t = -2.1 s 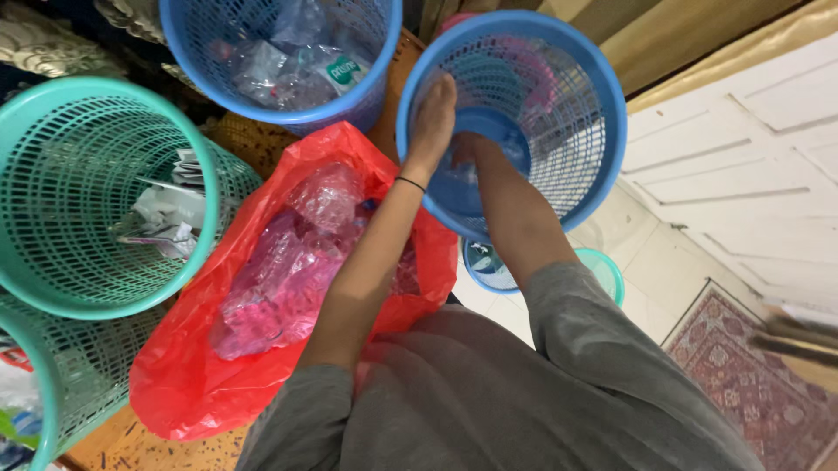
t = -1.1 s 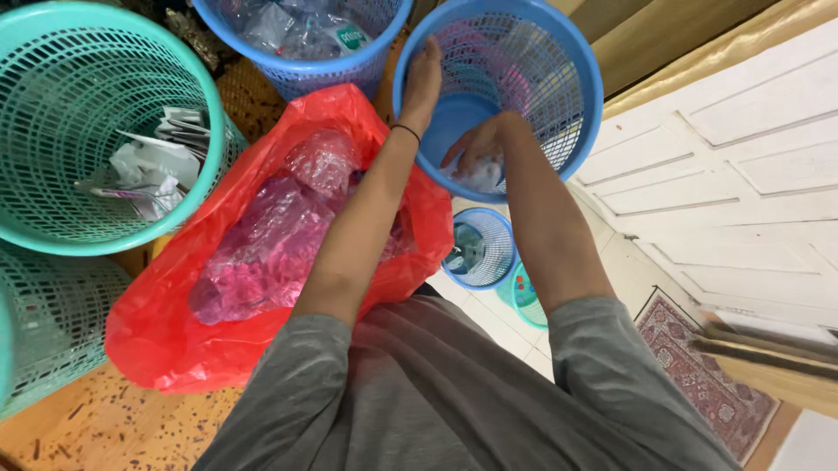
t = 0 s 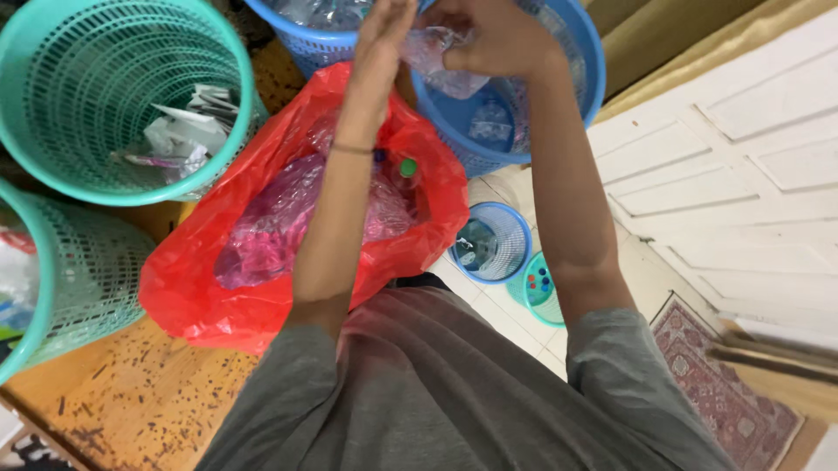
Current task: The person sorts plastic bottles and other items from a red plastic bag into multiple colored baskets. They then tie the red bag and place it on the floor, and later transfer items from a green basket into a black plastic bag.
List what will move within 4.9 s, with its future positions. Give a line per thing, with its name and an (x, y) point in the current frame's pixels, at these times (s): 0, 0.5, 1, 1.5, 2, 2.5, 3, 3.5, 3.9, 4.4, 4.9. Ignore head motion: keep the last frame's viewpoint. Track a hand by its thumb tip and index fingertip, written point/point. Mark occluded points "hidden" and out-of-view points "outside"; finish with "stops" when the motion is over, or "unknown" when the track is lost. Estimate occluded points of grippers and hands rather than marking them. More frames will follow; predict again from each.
crushed clear plastic bottle: (443, 63) (329, 147) (334, 183) (364, 185) hidden hidden hidden hidden hidden hidden hidden
flattened clear bottle with blue neck: (491, 124) (491, 124) (491, 124) (491, 124) (491, 124) (491, 124) (487, 131) (470, 104) (467, 76) outside (306, 130)
left hand: (408, 10)/outside (311, 146)/(311, 130) (322, 161)/(314, 145) (351, 148)/(334, 120) (398, 107)/(391, 82) (484, 74)/(478, 47) (481, 82)/(473, 49) (479, 81)/(471, 50) (469, 58)/(465, 44) (393, 46)/(389, 34) (258, 141)/(267, 120)
right hand: (445, 62)/(421, 20) (352, 176)/(317, 144) (361, 196)/(335, 177) (377, 189)/(353, 162) (416, 137)/(405, 125) (470, 87)/(464, 72) (485, 137)/(493, 133) (466, 116)/(469, 119) (481, 64)/(478, 64) (495, 34)/(493, 11) (361, 160)/(348, 143)

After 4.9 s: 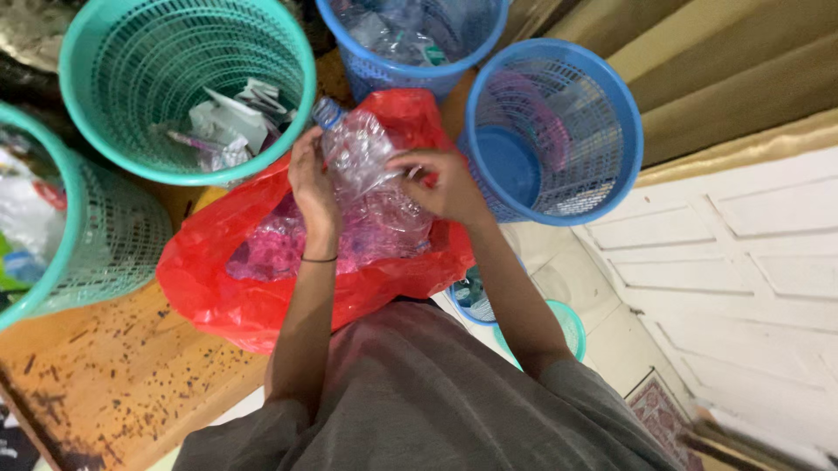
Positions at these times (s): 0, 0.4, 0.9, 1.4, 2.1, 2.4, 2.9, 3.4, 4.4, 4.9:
flattened clear bottle with blue neck: (356, 149) (350, 200) (362, 221) hidden hidden hidden hidden hidden hidden hidden
clear bottle with green label: (418, 50) (418, 50) (418, 50) (418, 50) (411, 43) (409, 50) (422, 28) (394, 50) (352, 224) (351, 247)
left hand: (306, 148)/(318, 130) (341, 205)/(323, 184) (338, 197)/(312, 177) (369, 128)/(346, 90) (396, 30)/(398, 15) (389, 21)/(393, 16) (395, 32)/(398, 23) (312, 85)/(334, 70) (319, 227)/(297, 202) (363, 189)/(344, 151)
right hand: (399, 187)/(391, 168) (382, 222)/(367, 196) (393, 229)/(379, 204) (396, 123)/(389, 103) (417, 72)/(417, 46) (425, 70)/(427, 59) (451, 27)/(456, 10) (461, 41)/(462, 7) (399, 253)/(386, 215) (412, 201)/(397, 176)

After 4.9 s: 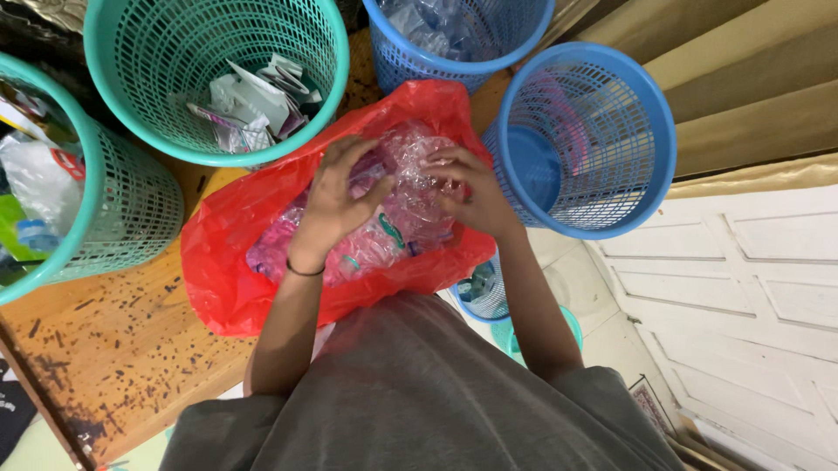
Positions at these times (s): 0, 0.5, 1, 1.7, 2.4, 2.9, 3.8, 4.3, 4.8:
crumpled clear plastic bottle: hidden hidden (430, 22) (413, 41) outside (428, 65) (415, 185) (409, 183) (391, 178)
left hand: (390, 185)/(374, 144) (395, 75)/(410, 25) (424, 25)/outside (407, 51)/(414, 43) outside (411, 47)/(419, 39) (404, 192)/(414, 182) (405, 174)/(412, 162) (409, 90)/(421, 74)
right hand: (436, 200)/(424, 174) (442, 60)/(440, 43) (425, 58)/(427, 24) (421, 86)/(415, 79) (445, 8)/outside (409, 88)/(430, 42) (420, 217)/(422, 190) (424, 205)/(425, 178) (435, 111)/(438, 80)

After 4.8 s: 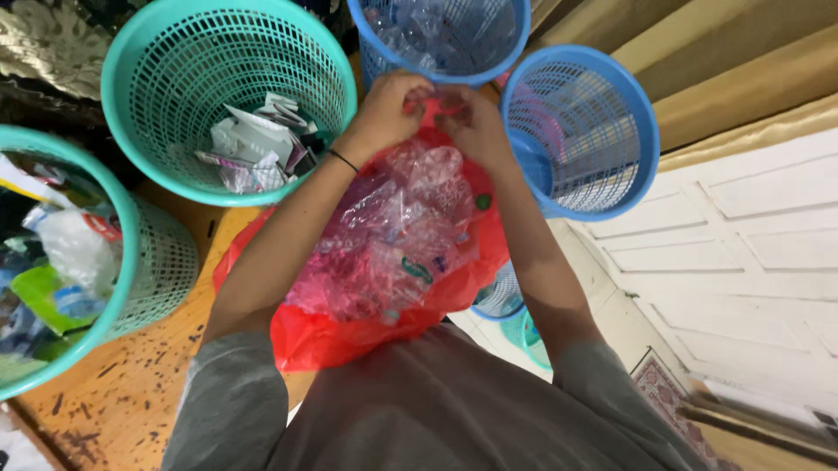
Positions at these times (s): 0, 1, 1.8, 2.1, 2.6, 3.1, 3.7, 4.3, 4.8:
crushed clear bottle with white neck: hidden (396, 76) (396, 83) (419, 47) (436, 30) (425, 150) (394, 217) (399, 209) (399, 209)
crushed clear bottle with blue neck ring: hidden (420, 28) (418, 31) (418, 15) outside (446, 109) (414, 176) (416, 167) (416, 167)
left hand: (419, 105)/(429, 89) (382, 63)/(381, 44) (372, 43)/(367, 39) (402, 25)/(410, 1) (405, 2)/outside (391, 163)/(390, 136) (359, 199)/(384, 167) (404, 130)/(425, 105) (417, 66)/(430, 49)
right hand: (442, 122)/(442, 93) (419, 58)/(413, 7) (425, 54)/(427, 14) (448, 15)/outside outside (495, 115)/(494, 109) (456, 201)/(445, 175) (462, 168)/(434, 121) (464, 72)/(447, 38)

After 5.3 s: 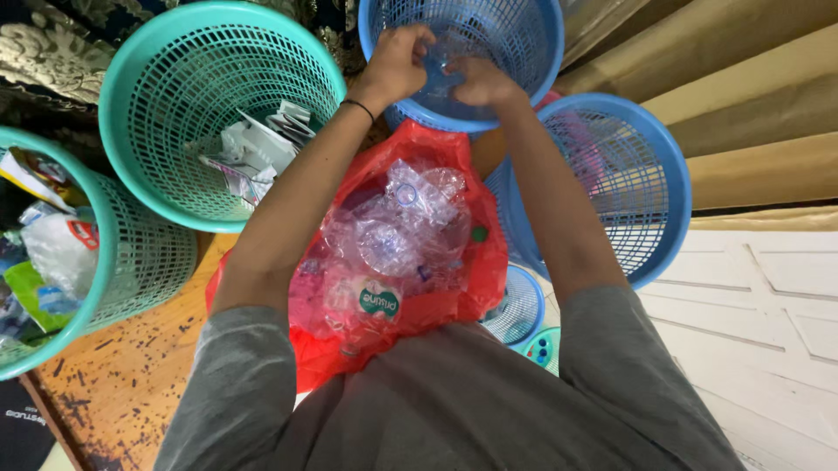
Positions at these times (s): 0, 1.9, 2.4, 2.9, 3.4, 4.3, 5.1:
large flattened clear bottle: (443, 65) (460, 74) (356, 232) (350, 278) (352, 289) (360, 277) (360, 277)
right hand: (455, 97)/(444, 73) (488, 51)/(464, 33) (384, 218)/(370, 217) (371, 323)/(359, 318) (387, 324)/(359, 316) (446, 111)/(436, 98) (430, 80)/(427, 73)

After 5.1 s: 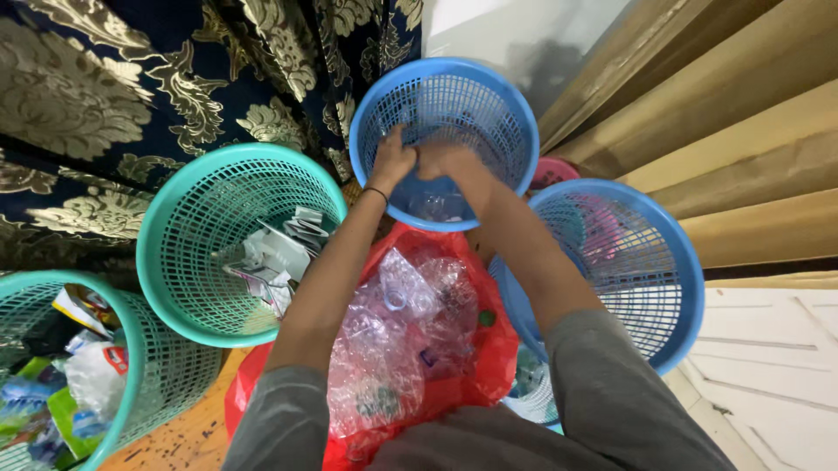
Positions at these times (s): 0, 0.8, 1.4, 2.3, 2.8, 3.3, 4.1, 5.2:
long crumpled clear bottle: (436, 199) (430, 196) (426, 185) (392, 228) (368, 362) (371, 358) stops
left hand: (410, 145)/(403, 121) (427, 139)/(413, 129) (417, 126)/(407, 120) (344, 259)/(329, 212) (313, 408)/(318, 360) (328, 369)/(332, 344) (339, 360)/(340, 327) (443, 170)/(446, 155)
right hand: (427, 173)/(425, 167) (411, 190)/(414, 182) (412, 166)/(419, 152) (426, 232)/(418, 213) (386, 346)/(374, 334) (385, 366)/(374, 345) (429, 343)/(420, 343) (441, 212)/(442, 204)

